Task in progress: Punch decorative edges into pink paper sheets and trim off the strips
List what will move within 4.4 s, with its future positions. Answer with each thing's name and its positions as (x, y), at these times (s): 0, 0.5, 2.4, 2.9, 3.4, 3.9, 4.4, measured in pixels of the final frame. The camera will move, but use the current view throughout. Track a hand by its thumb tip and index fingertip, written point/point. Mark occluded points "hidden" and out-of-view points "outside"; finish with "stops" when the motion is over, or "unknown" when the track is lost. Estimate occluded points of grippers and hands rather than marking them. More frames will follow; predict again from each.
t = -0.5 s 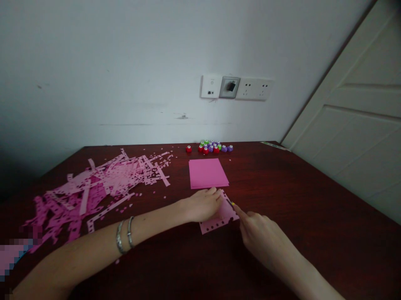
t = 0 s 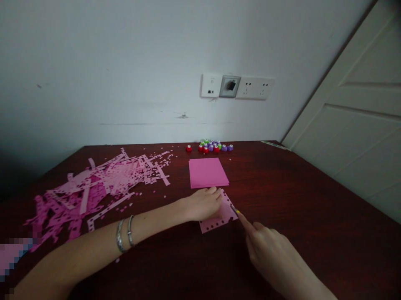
yellow utility knife: (238, 212) (243, 220) (127, 187) (118, 195) stops
light pink paper square: (219, 213) (219, 213) (219, 213) (215, 211) (192, 197) (164, 178) (166, 184)
L-shaped punched pink paper strip: hidden hidden hidden hidden hidden (155, 193) (155, 202)
left hand: (221, 214)/(223, 198) (223, 217)/(223, 197) (136, 176)/(125, 177) unknown
right hand: (257, 237)/(239, 214) (263, 248)/(243, 224) (227, 196)/(223, 190) (226, 196)/(219, 190) (211, 190)/(214, 189) (190, 174)/(189, 171) (167, 173)/(167, 178)

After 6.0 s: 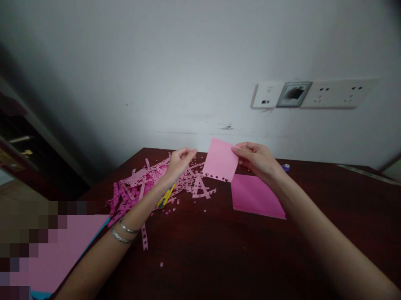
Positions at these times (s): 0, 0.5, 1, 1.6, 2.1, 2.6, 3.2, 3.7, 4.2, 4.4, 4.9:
light pink paper square: (221, 160) (216, 154) (226, 166) (227, 159) (231, 154) (257, 179) (257, 194) (256, 196) (259, 193) (260, 192) (265, 187)
stack of dark pink paper: (256, 196) (256, 196) (256, 196) (256, 196) (256, 196) (256, 196) (256, 196) (260, 193) (263, 195) (266, 189) (268, 178)
punched pink paper edge strip: (217, 178) (203, 165) (205, 173) (214, 189) (211, 184) hidden hidden hidden hidden hidden hidden
left hand: (197, 150)/(195, 159) (205, 157)/(202, 166) (208, 173)/(204, 181) (215, 174)/(212, 180) (210, 169)/(208, 174) unknown
right hand: (232, 149)/(235, 151) (229, 152)/(232, 152) (231, 156)/(230, 161) (232, 151)/(231, 153) (239, 146)/(240, 152) (259, 171)/(261, 174) (263, 193)/(269, 190) (262, 197)/(269, 182) unknown

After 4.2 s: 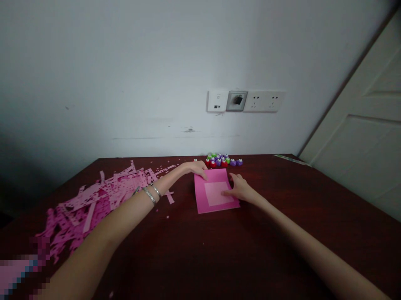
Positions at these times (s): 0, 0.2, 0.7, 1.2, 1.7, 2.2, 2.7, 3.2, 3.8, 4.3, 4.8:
light pink paper square: (219, 190) (219, 188) (221, 183) (221, 183) (222, 184) (223, 196) (224, 201) (224, 202) (222, 197) stops
stack of dark pink paper: (216, 191) (217, 185) (219, 174) (223, 174) (222, 175) (221, 188) (223, 196) stops
left hand: (208, 181)/(206, 179) (211, 175)/(208, 174) (212, 174)/(211, 170) (214, 172)/(213, 168) (209, 177)/(210, 172) (210, 190)/(214, 186) (209, 198)/(208, 190) (208, 197)/(209, 195) (210, 188)/(207, 185) (211, 195)/(207, 184) (210, 194)/(206, 187)

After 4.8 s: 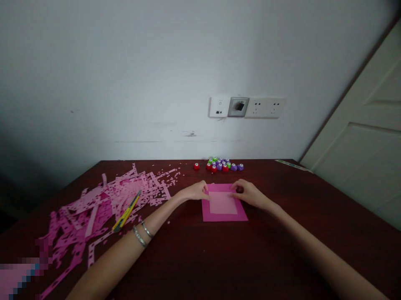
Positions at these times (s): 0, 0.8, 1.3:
left hand: (212, 199)/(207, 192) (212, 194)/(208, 191) (197, 178)/(196, 178)
right hand: (231, 194)/(233, 191) (232, 184)/(236, 187) (241, 182)/(246, 187)

